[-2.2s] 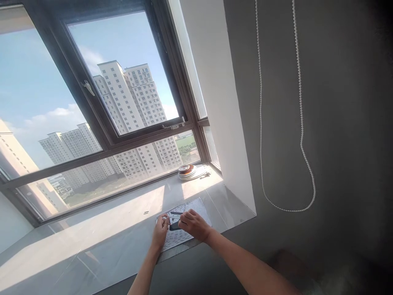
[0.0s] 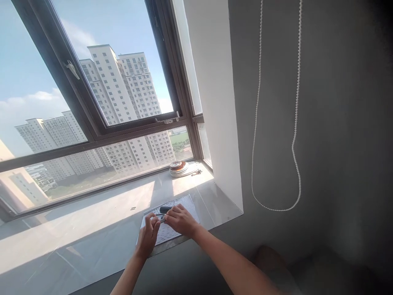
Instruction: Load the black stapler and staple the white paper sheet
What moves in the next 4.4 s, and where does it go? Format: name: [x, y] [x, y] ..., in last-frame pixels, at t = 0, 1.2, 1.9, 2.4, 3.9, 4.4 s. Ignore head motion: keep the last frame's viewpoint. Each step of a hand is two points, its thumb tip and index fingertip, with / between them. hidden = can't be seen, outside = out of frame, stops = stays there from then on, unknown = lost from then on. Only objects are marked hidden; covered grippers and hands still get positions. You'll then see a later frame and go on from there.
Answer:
black stapler: [165, 213] [172, 212] [172, 212] [168, 207] [176, 192] [176, 192]
left hand: [158, 220]/[156, 217] [139, 218]/[140, 218] [133, 214]/[137, 210] [133, 210]/[136, 209] [164, 193]/[169, 191] [166, 192]/[169, 190]
right hand: [166, 220]/[165, 218] [204, 193]/[202, 190] [174, 213]/[170, 204] [172, 209]/[168, 205] [176, 196]/[173, 192] [176, 196]/[174, 192]

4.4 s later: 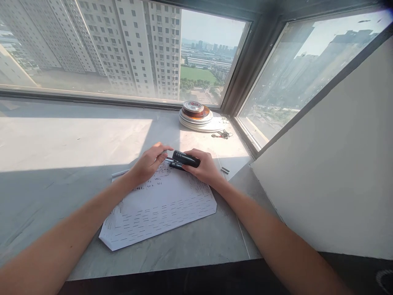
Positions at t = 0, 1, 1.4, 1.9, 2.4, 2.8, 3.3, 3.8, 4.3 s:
black stapler: [185, 161] [185, 163] [185, 164] [186, 164] [186, 165] [186, 164] [190, 162] [194, 161] [197, 159]
left hand: [167, 153]/[173, 149] [172, 162]/[174, 159] [172, 166]/[174, 164] [173, 168]/[174, 165] [173, 169]/[174, 166] [172, 168]/[172, 166] [171, 167]/[172, 164] [171, 165]/[171, 161] [167, 161]/[168, 157]
right hand: [183, 165]/[181, 157] [183, 168]/[180, 160] [183, 170]/[179, 161] [185, 171]/[182, 161] [185, 171]/[182, 161] [185, 170]/[183, 161] [189, 169]/[186, 159] [192, 167]/[190, 157] [195, 165]/[193, 154]

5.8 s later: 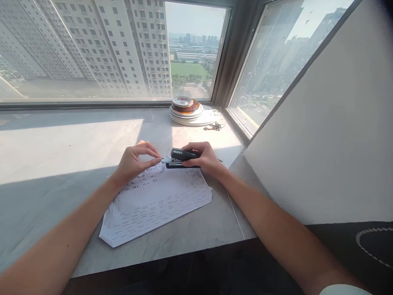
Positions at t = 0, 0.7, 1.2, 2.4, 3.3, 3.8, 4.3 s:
black stapler: [184, 157] [182, 162] [181, 163] [179, 163] [174, 179] [219, 190] [219, 190]
white paper sheet with writing: [155, 200] [155, 200] [155, 200] [155, 200] [151, 204] [196, 205] [196, 205]
left hand: [162, 160]/[161, 160] [166, 164]/[165, 163] [167, 166]/[166, 164] [167, 165]/[167, 164] [127, 136]/[127, 140] [125, 138]/[125, 138] [93, 143]/[95, 146]
right hand: [184, 164]/[181, 154] [182, 167]/[178, 158] [181, 168]/[177, 158] [176, 168]/[175, 159] [172, 191]/[169, 178] [233, 164]/[220, 162] [194, 163]/[186, 156]

